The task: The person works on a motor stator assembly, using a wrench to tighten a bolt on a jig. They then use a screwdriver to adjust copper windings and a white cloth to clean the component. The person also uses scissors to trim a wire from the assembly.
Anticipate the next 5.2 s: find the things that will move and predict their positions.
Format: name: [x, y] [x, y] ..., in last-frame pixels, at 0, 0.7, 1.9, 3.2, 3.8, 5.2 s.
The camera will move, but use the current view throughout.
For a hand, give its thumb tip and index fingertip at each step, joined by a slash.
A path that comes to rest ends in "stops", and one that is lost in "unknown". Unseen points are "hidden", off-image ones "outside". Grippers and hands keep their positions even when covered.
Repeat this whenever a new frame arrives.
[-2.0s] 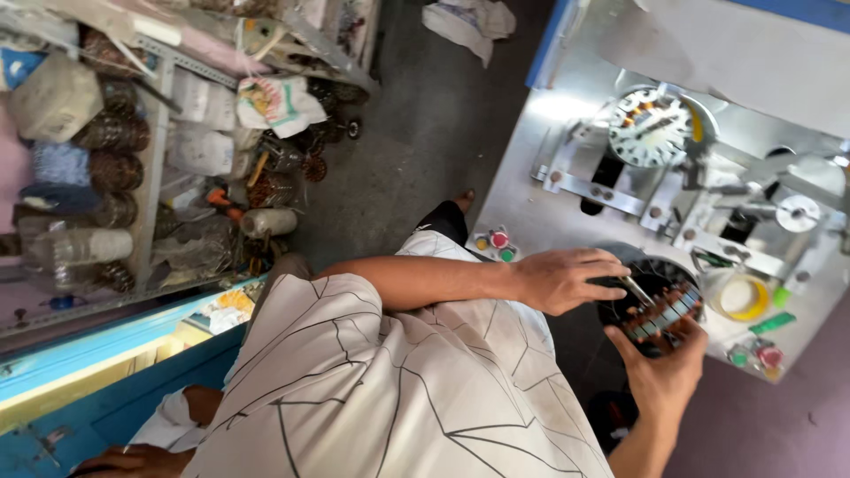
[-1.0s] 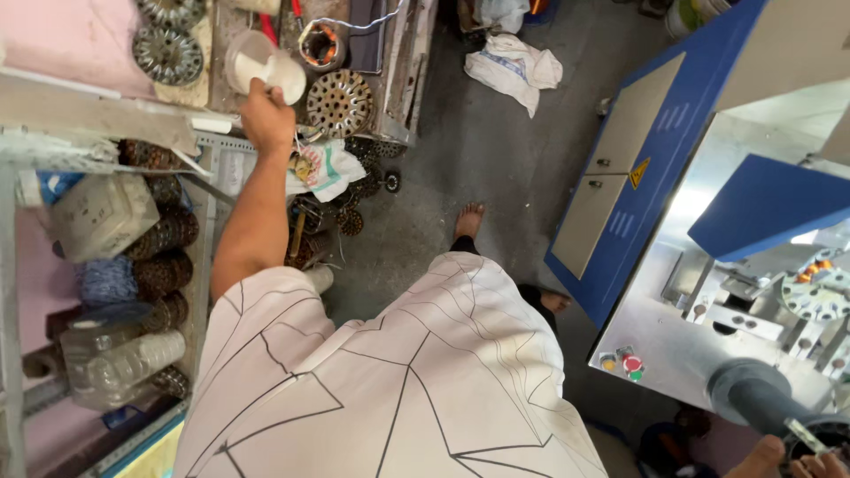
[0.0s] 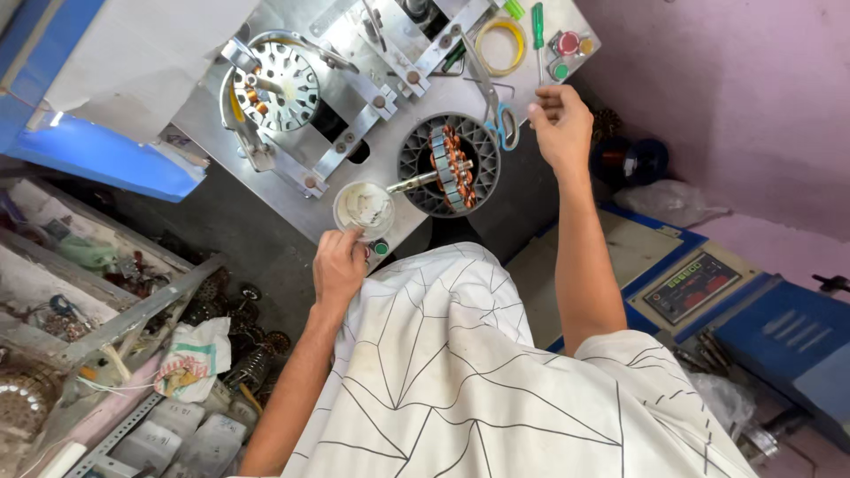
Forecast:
copper-wound stator with shaft: [452, 169] [472, 184] [465, 203] [454, 210] [439, 199] [439, 199]
small white plastic tub: [364, 210] [356, 233] stops
green-handled screwdriver: [538, 40] [587, 86] [440, 242] [449, 204] [548, 232] [500, 249]
left hand: [360, 245]/[363, 230] [480, 221]/[461, 146] [453, 202]/[469, 175] [456, 208]/[473, 184] [424, 200]/[419, 184] [436, 185]/[433, 170]
right hand: [534, 104]/[542, 88] [582, 88]/[622, 47] [485, 211]/[528, 227] [482, 179]/[529, 143] [573, 183]/[636, 181] [500, 204]/[504, 202]

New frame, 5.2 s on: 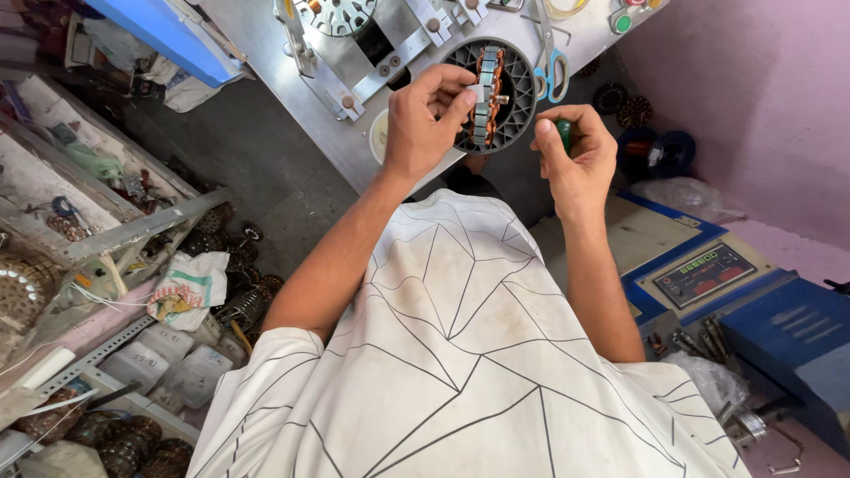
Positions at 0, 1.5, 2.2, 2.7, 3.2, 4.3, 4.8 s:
copper-wound stator with shaft: [487, 96] [487, 96] [487, 96] [487, 96] [487, 96] [487, 96] [488, 114]
green-handled screwdriver: [563, 135] [524, 159] [519, 179] [533, 180] [532, 194] [534, 175] [533, 162]
small white insulation paper piece: [474, 93] [481, 138] [472, 155] [483, 150] [485, 164] [487, 147] [504, 118]
left hand: [471, 93]/[470, 74] [477, 138]/[475, 102] [465, 154]/[470, 149] [473, 150]/[479, 143] [478, 171]/[486, 161] [479, 154]/[480, 138] [477, 107]/[504, 72]
right hand: [541, 121]/[544, 121] [487, 143]/[498, 133] [482, 158]/[483, 148] [485, 157]/[498, 149] [491, 164]/[497, 162] [492, 150]/[499, 137] [506, 124]/[512, 118]

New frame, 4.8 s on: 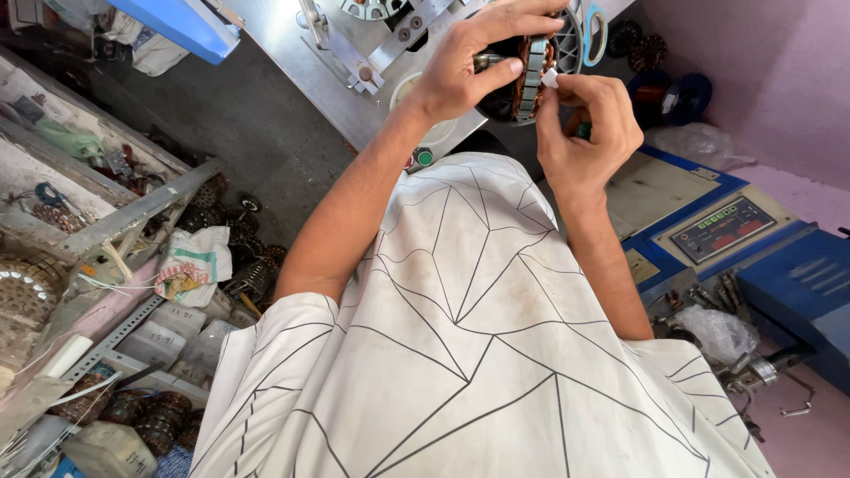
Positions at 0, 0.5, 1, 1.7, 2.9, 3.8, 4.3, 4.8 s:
copper-wound stator with shaft: [534, 76] [530, 80] [536, 84] [531, 85] [539, 53] [522, 43] [525, 44] [545, 48]
green-handled screwdriver: [583, 130] [573, 118] [618, 87] [604, 74] [607, 106] [605, 99] [585, 101] [682, 38]
left hand: [516, 67]/[551, 23] [527, 62]/[552, 37] [525, 80]/[554, 42] [517, 101]/[544, 51] [505, 96]/[504, 61] [544, 93]/[526, 60] [531, 91]/[516, 57] [534, 89]/[537, 7]
right hand: [551, 86]/[561, 80] [550, 84]/[551, 73] [559, 80]/[565, 70] [543, 80]/[552, 69] [573, 67]/[580, 63] [560, 74]/[561, 61] [543, 92]/[550, 66] [706, 24]/[749, 3]

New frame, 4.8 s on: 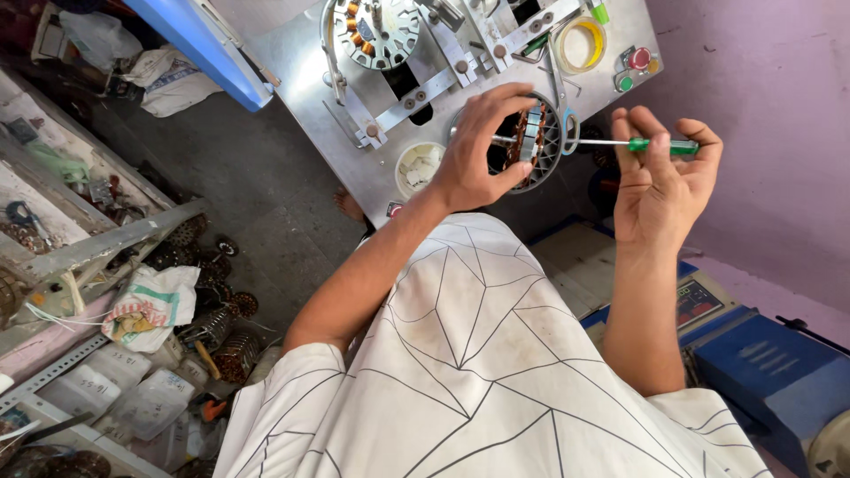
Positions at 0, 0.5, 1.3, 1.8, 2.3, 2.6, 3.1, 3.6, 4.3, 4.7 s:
copper-wound stator with shaft: [530, 135] [535, 159] [535, 161] [527, 133] stops
small white plastic tub: [421, 169] [421, 169] [421, 169] [421, 169] [429, 183] [292, 223] outside outside hidden hidden
green-handled screwdriver: [637, 145] [592, 164] [622, 199] [646, 155] [559, 170] [545, 182] [496, 221] [514, 223] [420, 353] [471, 254]
left hand: [524, 169]/[530, 110] [528, 148]/[561, 134] [535, 159]/[563, 145] [511, 130]/[529, 103] [426, 220]/[425, 210] [308, 249]/[303, 249] outside outside [231, 164]/[229, 158] [329, 117]/[323, 116]
right hand: [655, 137]/[684, 127] [560, 154]/[627, 147] [526, 157]/[531, 149] [628, 160]/[667, 140] [558, 161]/[550, 170] [530, 179]/[524, 178] [448, 193]/[445, 173] [407, 238]/[413, 225] [345, 222]/[353, 214] [443, 70]/[447, 68]

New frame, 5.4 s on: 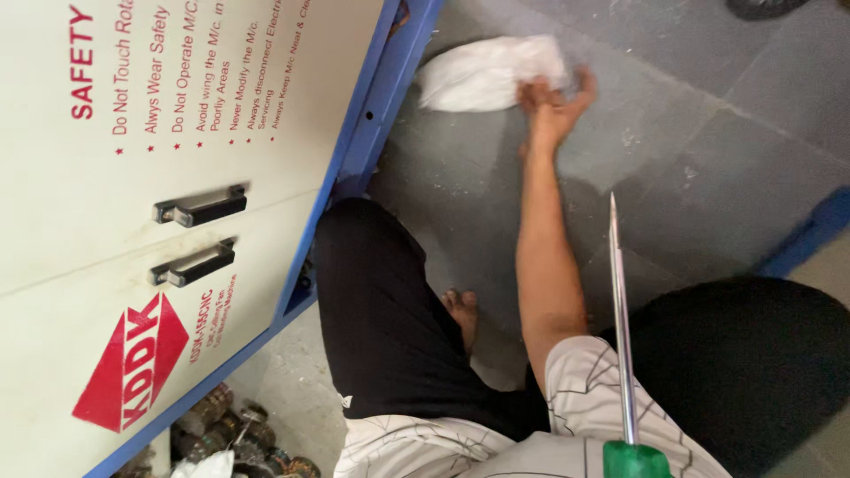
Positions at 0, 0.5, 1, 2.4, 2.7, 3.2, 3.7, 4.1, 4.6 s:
flat pinkish-white plastic packet: [491, 73] [670, 85] [670, 85] hidden hidden hidden hidden hidden hidden
right hand: [537, 77]/[561, 71] [379, 185]/[381, 161] [499, 212]/[534, 177] outside unknown

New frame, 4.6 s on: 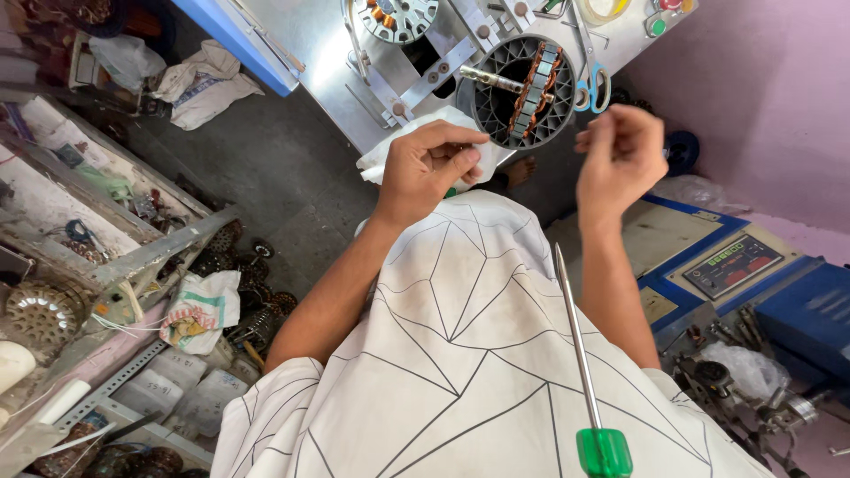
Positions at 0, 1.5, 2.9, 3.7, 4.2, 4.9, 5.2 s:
blue-handled scissors: [590, 73] [600, 128] [605, 119] [491, 172] [520, 159] [552, 95] [552, 95]
small white insulation paper piece: hidden [521, 103] [485, 79] [448, 50] [454, 67] [479, 154] [485, 138]
left hand: [474, 153]/[482, 140] [522, 101]/[513, 95] [480, 79]/[479, 67] [441, 62]/[438, 44] [452, 72]/[446, 52] [471, 154]/[473, 149] [480, 144]/[483, 138]
right hand: [592, 118]/[598, 113] [579, 147]/[581, 150] [574, 142]/[577, 129] [487, 215]/[493, 202] [515, 200]/[520, 183] [560, 74]/[564, 66] [489, 143]/[493, 130]

